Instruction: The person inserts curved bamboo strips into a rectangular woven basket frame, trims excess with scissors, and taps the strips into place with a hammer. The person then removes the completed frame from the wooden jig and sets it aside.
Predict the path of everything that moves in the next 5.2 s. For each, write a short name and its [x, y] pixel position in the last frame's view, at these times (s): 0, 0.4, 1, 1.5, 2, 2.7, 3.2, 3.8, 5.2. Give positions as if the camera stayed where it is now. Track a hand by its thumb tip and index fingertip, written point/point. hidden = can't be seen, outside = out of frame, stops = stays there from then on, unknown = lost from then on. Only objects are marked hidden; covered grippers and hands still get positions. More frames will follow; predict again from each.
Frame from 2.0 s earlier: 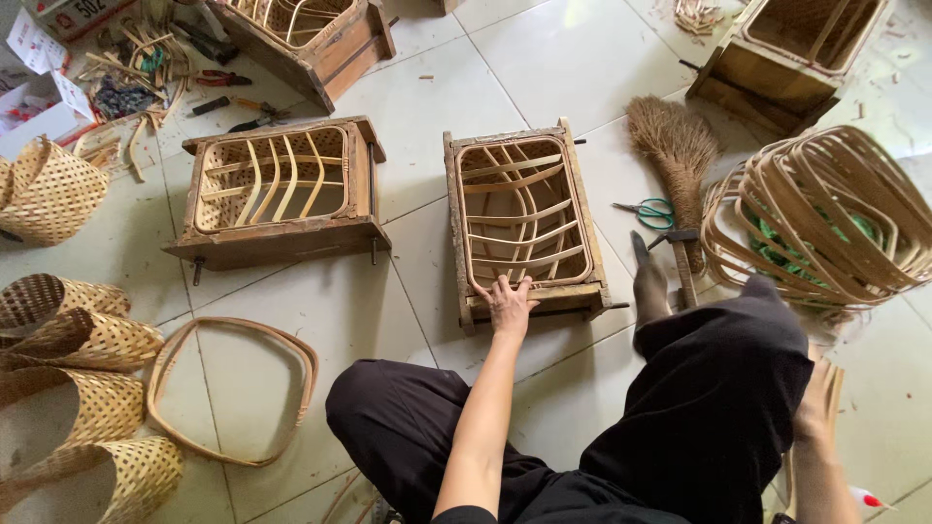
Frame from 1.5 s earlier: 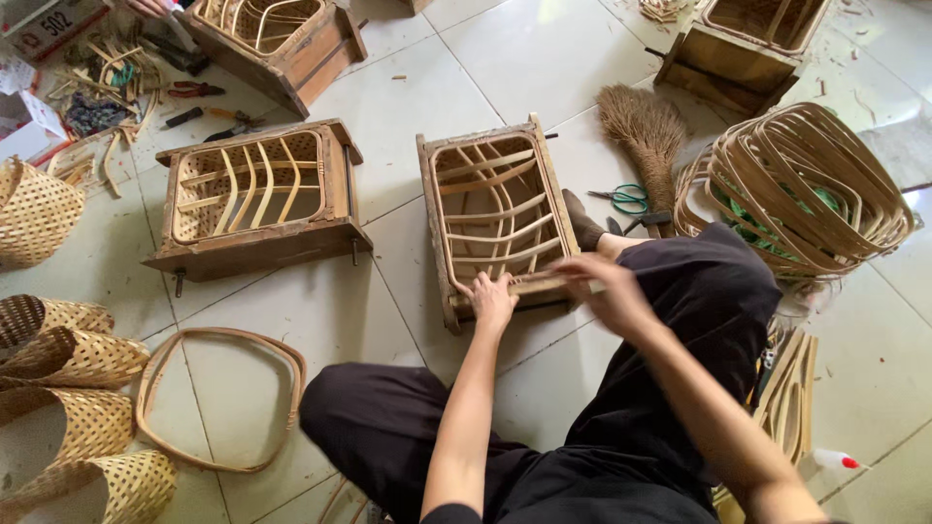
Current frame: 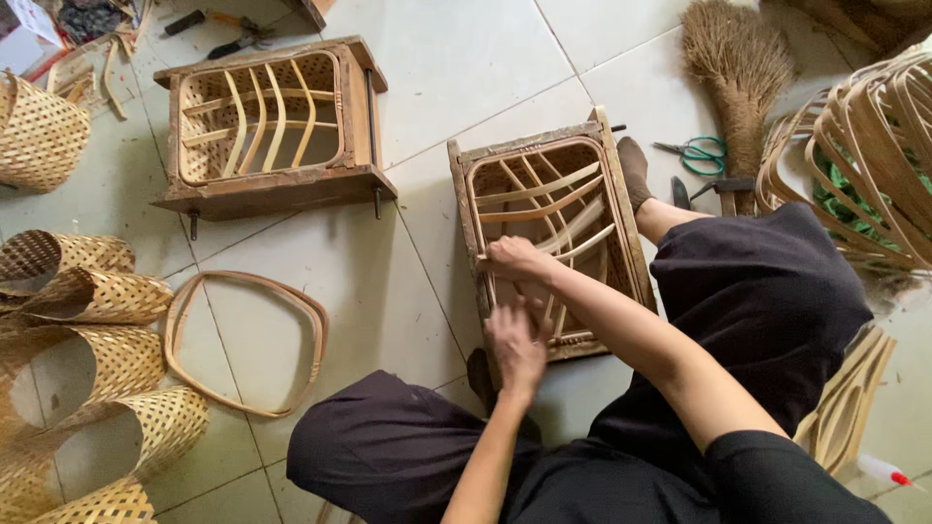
bunch of curved bamboo strips: [550, 226] [554, 214] [552, 205] [559, 232] [551, 186] [603, 190] [592, 190] [572, 236] [534, 246]
left hand: [546, 330]/[531, 306] [498, 276]/[459, 265] [490, 263]/[459, 253] [489, 259]/[459, 250] [488, 260]/[458, 251] [486, 260]/[459, 250] [484, 261]/[456, 251] [489, 260]/[461, 249] [518, 248]/[490, 230]
right hand: [481, 259]/[500, 262] [493, 237]/[491, 226] [484, 223]/[491, 220] [487, 255]/[501, 246] [472, 224]/[495, 216] [550, 174]/[555, 172] [521, 167]/[530, 165] [537, 176]/[534, 175] [498, 192]/[507, 163]

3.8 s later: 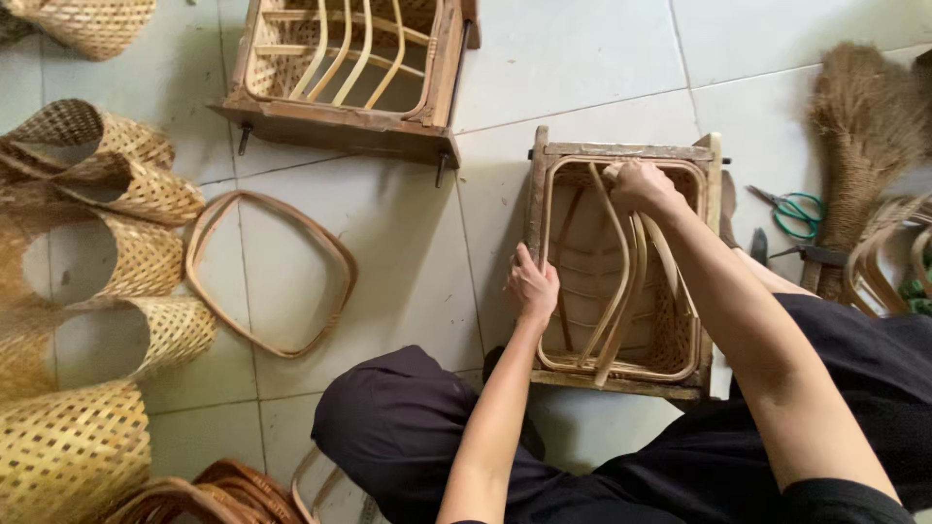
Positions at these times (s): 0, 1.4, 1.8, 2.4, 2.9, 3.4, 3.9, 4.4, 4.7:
wooden jig holding a woven basket frame: [623, 265] [627, 274] [627, 274] [627, 274] [617, 260] [608, 231] [618, 216] [627, 251] [618, 262]
bunch of curved bamboo strips: [633, 262] [593, 264] [585, 282] [465, 252] [430, 127] [189, 40] [224, 15] stops
pair of long bamboo strips: hidden hidden hidden [594, 249] [594, 249] [594, 249] [594, 249] [594, 249] [575, 267]
left hand: [544, 262]/[518, 242] [587, 264]/[562, 235] [628, 298]/[633, 288] [483, 233]/[476, 226] [555, 252]/[518, 238] [551, 252]/[512, 238] [561, 259]/[529, 241] [546, 263]/[512, 243] [539, 269]/[506, 249]
right hand: [623, 190]/[618, 187] [593, 201]/[611, 173] [582, 193]/[565, 204] [527, 275]/[513, 233] [459, 200]/[458, 207] [195, 48]/[219, 80] [405, 267]/[394, 248] [544, 255]/[548, 230] [589, 218]/[597, 195]

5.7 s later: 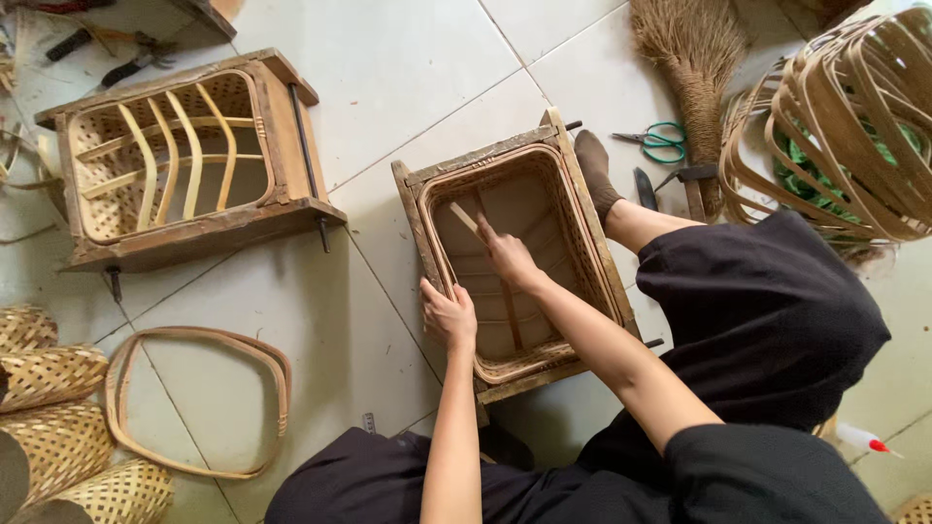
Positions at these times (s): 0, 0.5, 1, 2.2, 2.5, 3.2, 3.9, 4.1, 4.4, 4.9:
wooden jig holding a woven basket frame: [517, 259] [518, 258] [506, 251] [503, 245] [494, 247] [503, 249] [510, 254] [521, 261] stops
pair of long bamboo strips: [492, 262] [559, 53] [641, 194] stops
bunch of short bamboo strips: [532, 269] [532, 269] [509, 283] [510, 257] [487, 254] [585, 184] [618, 225] stops
single long bamboo strip: hidden hidden hidden hidden hidden hidden hidden hidden [565, 290] [550, 252]
left hand: [454, 281]/[418, 275] [442, 274]/[419, 275] [437, 268]/[414, 271] [439, 264]/[413, 269] [437, 264]/[412, 269] [582, 291]/[545, 285] [629, 321]/[583, 329] [598, 310]/[570, 315] [495, 297]/[459, 294] [417, 270]/[405, 251]
right hand: [492, 250]/[482, 214] [587, 101]/[587, 63] [495, 306]/[497, 303] [504, 287]/[499, 281] [478, 248]/[475, 238] [594, 182]/[597, 185] [553, 284]/[556, 277] [555, 289]/[563, 279] [579, 337]/[578, 325] [550, 325]/[546, 311]

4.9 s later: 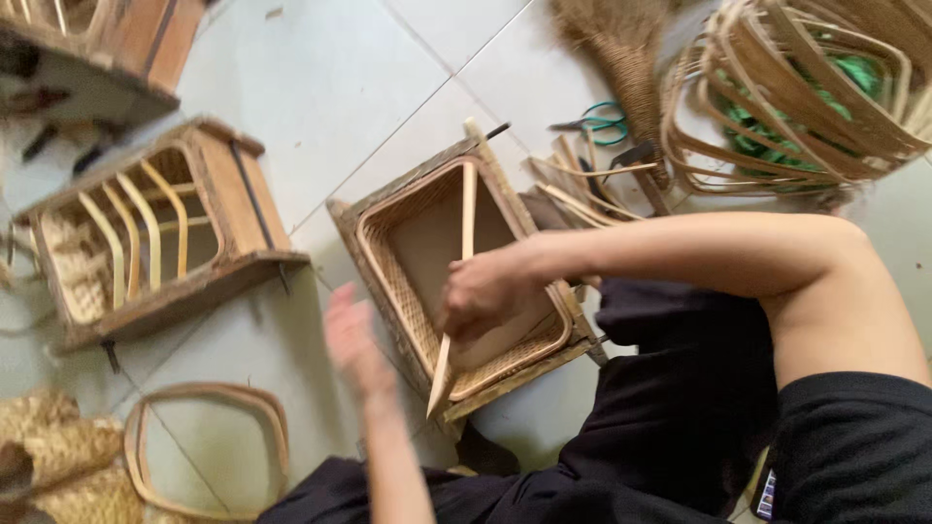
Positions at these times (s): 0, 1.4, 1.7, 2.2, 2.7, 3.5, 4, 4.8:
wooden jig holding a woven basket frame: [466, 277] [466, 277] [451, 331] [442, 329] [439, 324] [452, 329] [457, 327] [450, 320]
single long bamboo strip: [459, 284] [662, 203] stops
metal socket wrench: hidden [604, 222] [533, 178] [501, 196] [495, 204] [528, 174] [503, 193] [542, 162]
left hand: [360, 310]/[349, 290] [408, 277]/[399, 260] [352, 262]/[339, 272] [352, 270]/[353, 282] [346, 270]/[349, 281] [350, 263]/[355, 280] [347, 254]/[333, 261] [347, 254]/[335, 259]
right hand: [474, 355]/[475, 337] [597, 236]/[592, 222] [533, 176]/[532, 169] [505, 213]/[511, 201] [496, 215]/[506, 204] [493, 183]/[491, 178] [510, 188]/[506, 182] [507, 158]/[499, 140]

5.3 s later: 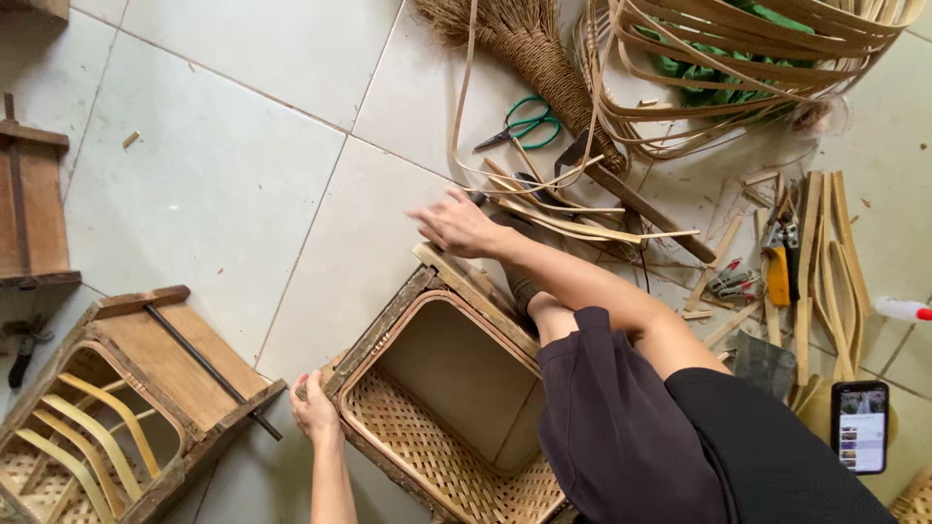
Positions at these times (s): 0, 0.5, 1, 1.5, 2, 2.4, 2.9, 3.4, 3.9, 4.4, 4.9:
wooden jig holding a woven basket frame: [437, 396] [437, 399] [439, 393] [458, 404] [474, 400] [372, 339] [333, 305] [331, 309] [335, 306] [343, 312] [327, 311]
metal socket wrench: [469, 208] [468, 213] [454, 212] [344, 333] [455, 287] [349, 223] [515, 311] [520, 337] [537, 311] [516, 356] [523, 330]
left hand: [316, 375]/[306, 378] [313, 374]/[303, 379] [313, 375]/[305, 381] [310, 385]/[310, 379] [433, 458]/[407, 440] [321, 400]/[286, 388] [391, 451]/[382, 448] [395, 461]/[384, 468] [395, 462]/[385, 476] [394, 464]/[384, 477] [386, 466]/[375, 479]
right hand: [416, 230]/[410, 220] [420, 232]/[416, 225] [430, 233]/[415, 218] [370, 312]/[339, 317] [476, 314]/[457, 250] [369, 236]/[350, 186] [528, 295]/[506, 289] [532, 329]/[518, 325] [511, 328]/[505, 322] [513, 337]/[496, 319] [505, 332]/[491, 324]

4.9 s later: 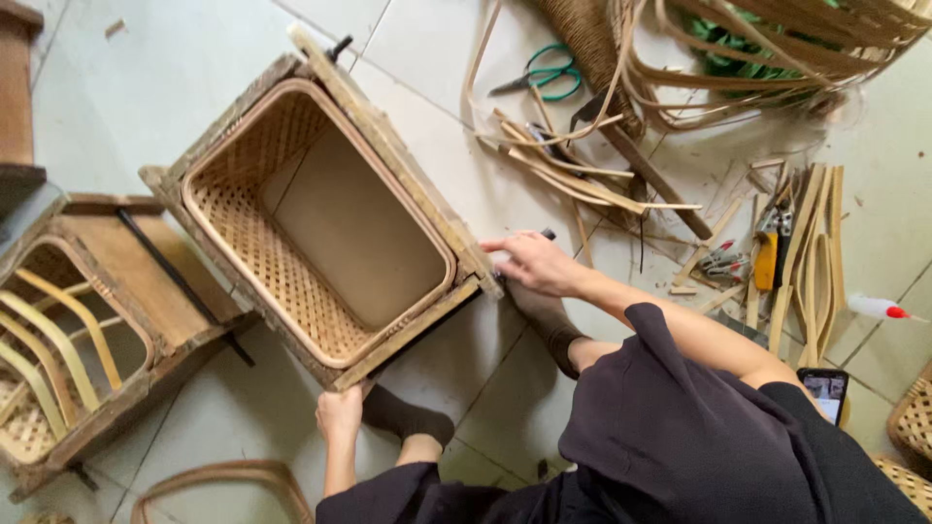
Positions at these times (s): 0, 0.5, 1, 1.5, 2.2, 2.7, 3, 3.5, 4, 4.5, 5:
wooden jig holding a woven basket frame: [320, 218] [326, 220] [324, 217] [324, 215] [325, 218] [335, 226] [318, 225] [326, 224] [352, 188] [345, 181] [325, 200]
metal socket wrench: [524, 253] [521, 266] [530, 255] [570, 237] [579, 212] stops
dark-bladed knife with wooden handle: [561, 154] [561, 154] [561, 154] [561, 154] [561, 154] [561, 154] [561, 154] [608, 172] [671, 173] [319, 202] [289, 252]
left hand: [358, 378]/[344, 389] [361, 378]/[342, 392] [363, 377]/[344, 391] [360, 378]/[345, 387] [370, 379]/[355, 359] [365, 369]/[329, 358] [340, 352]/[312, 341] [348, 349]/[329, 339] [350, 323]/[345, 307] [359, 300]/[343, 290] [348, 313]/[327, 298]
right hand: [502, 262]/[489, 253] [505, 260]/[492, 245] [504, 260]/[490, 249] [565, 246]/[552, 234] [495, 292]/[480, 241] [513, 300]/[495, 262] [568, 282]/[559, 255] [603, 184]/[611, 178] [662, 199]/[679, 171] [327, 255]/[296, 211] [258, 286]/[245, 251]

